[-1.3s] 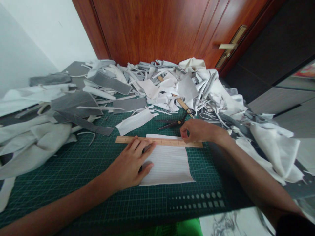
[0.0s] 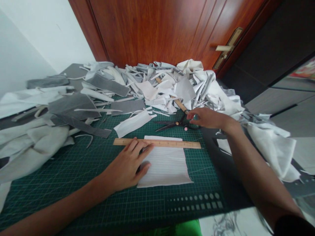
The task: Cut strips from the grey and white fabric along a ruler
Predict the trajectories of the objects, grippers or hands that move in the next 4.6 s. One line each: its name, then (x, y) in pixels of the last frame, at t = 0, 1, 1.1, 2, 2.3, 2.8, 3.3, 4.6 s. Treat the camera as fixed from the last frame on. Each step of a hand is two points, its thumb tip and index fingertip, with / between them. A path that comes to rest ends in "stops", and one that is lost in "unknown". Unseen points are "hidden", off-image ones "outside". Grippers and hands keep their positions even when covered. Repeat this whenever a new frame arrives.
wooden ruler: (157, 144) (158, 145) (158, 145) (139, 160) (135, 161) (129, 162) stops
white ribbed fabric piece: (164, 163) (165, 162) (164, 162) (139, 182) (138, 181) (137, 181) stops
black tailor scissors: (178, 123) (181, 123) (181, 123) (185, 124) (185, 124) (186, 124) (196, 139) (175, 151)
left hand: (148, 163)/(155, 147) (146, 157)/(157, 150) (148, 161)/(159, 154) (135, 164)/(140, 163) (160, 151)/(158, 155) (156, 147)/(152, 153) (156, 148)/(153, 152) (160, 150)/(155, 154)
right hand: (190, 121)/(187, 121) (192, 124)/(188, 114) (191, 124)/(187, 114) (191, 127)/(192, 120) (191, 128)/(192, 121) (197, 126)/(198, 121) (211, 140)/(205, 132) (190, 152)/(190, 146)

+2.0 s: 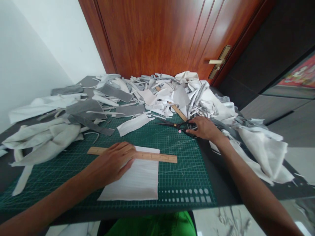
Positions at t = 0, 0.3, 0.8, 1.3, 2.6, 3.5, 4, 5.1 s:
wooden ruler: (135, 155) (132, 155) (127, 154) stops
black tailor scissors: (178, 126) (178, 126) (179, 126) (188, 138) (170, 150) stops
left hand: (132, 158)/(137, 158) (155, 149)/(153, 153) (152, 145)/(148, 150) (151, 146)/(149, 150) (155, 148)/(150, 151) stops
right hand: (186, 130)/(188, 124) (186, 131)/(188, 125) (191, 129)/(192, 125) (202, 142)/(198, 134) (183, 152)/(183, 146) (182, 152)/(186, 150) stops

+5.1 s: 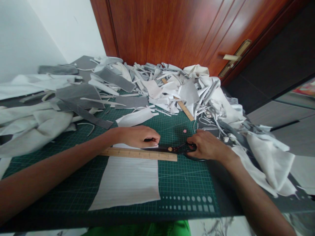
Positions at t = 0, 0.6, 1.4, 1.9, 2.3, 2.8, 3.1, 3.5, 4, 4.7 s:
black tailor scissors: (173, 149) (173, 150) (171, 150) (170, 149) (170, 151) (169, 151) (165, 151) stops
right hand: (187, 151)/(193, 151) (187, 150)/(193, 150) (185, 152)/(190, 150) (185, 151)/(190, 151) (184, 152)/(189, 151) (183, 153)/(189, 153) (178, 155)/(184, 152) (176, 156)/(182, 152) (177, 155)/(183, 152) (177, 154)/(184, 151)

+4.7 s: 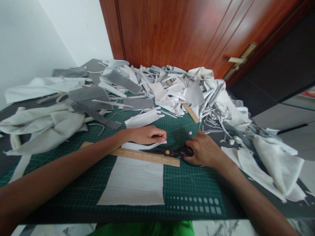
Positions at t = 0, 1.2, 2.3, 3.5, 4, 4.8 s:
black tailor scissors: (170, 153) (170, 153) (165, 152) (163, 151) stops
right hand: (183, 154)/(190, 152) (183, 154)/(191, 155) (176, 155)/(185, 154) (178, 154)/(186, 154) (176, 153)/(183, 152) (175, 152)/(183, 153)

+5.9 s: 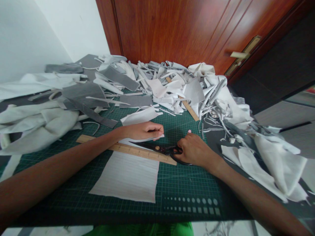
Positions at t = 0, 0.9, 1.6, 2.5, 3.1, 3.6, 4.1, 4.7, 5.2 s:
black tailor scissors: (160, 149) (157, 148) (152, 146) (152, 147) (152, 146) (152, 146) (150, 144) stops
narrow white fabric strip: (142, 140) (143, 139) (140, 134) (140, 133) (140, 132) stops
left hand: (165, 135)/(156, 140) (165, 132)/(156, 138) (160, 118)/(153, 128) stops
right hand: (173, 151)/(182, 153) (168, 153)/(179, 152) (163, 149)/(172, 146) (164, 149)/(173, 151) (166, 148)/(174, 149) (164, 149)/(174, 150) (162, 146)/(171, 147) (164, 146)/(172, 147) (165, 144)/(171, 147)

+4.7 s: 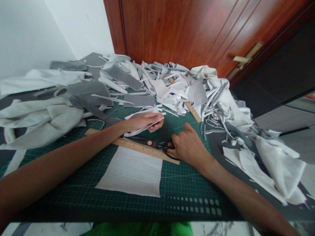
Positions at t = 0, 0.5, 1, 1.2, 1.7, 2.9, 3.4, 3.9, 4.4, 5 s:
wooden ruler: (131, 146) (131, 146) (131, 146) (131, 146) (131, 146) (142, 140) (141, 144) (140, 146) (140, 150) (139, 152)
white ribbed fabric piece: (134, 166) (135, 166) (135, 166) (135, 166) (135, 166) (150, 161) (153, 165) (154, 165) (154, 169) (154, 169)
black tailor scissors: (153, 144) (152, 144) (156, 144) (166, 144) (185, 130) (184, 131) (179, 136) (181, 136) (194, 126) (196, 126)
narrow white fabric strip: (143, 130) (143, 130) (142, 129) (139, 124) (157, 120) (155, 123) stops
left hand: (165, 117)/(156, 126) (165, 117)/(157, 126) (164, 119)/(154, 125) (162, 121)/(153, 124) (153, 135)/(158, 132) (151, 137)/(153, 135) (153, 144)/(153, 141) (151, 142)/(149, 143) (155, 150)/(155, 148) (155, 151)/(155, 150)
right hand: (167, 145)/(174, 147) (168, 144)/(174, 147) (171, 146)/(179, 146) (179, 145)/(187, 145) (198, 134)/(203, 136) (197, 136)/(203, 139) (191, 140)/(197, 141) (195, 139)/(200, 141) (205, 133)/(212, 137) (207, 134)/(211, 134)

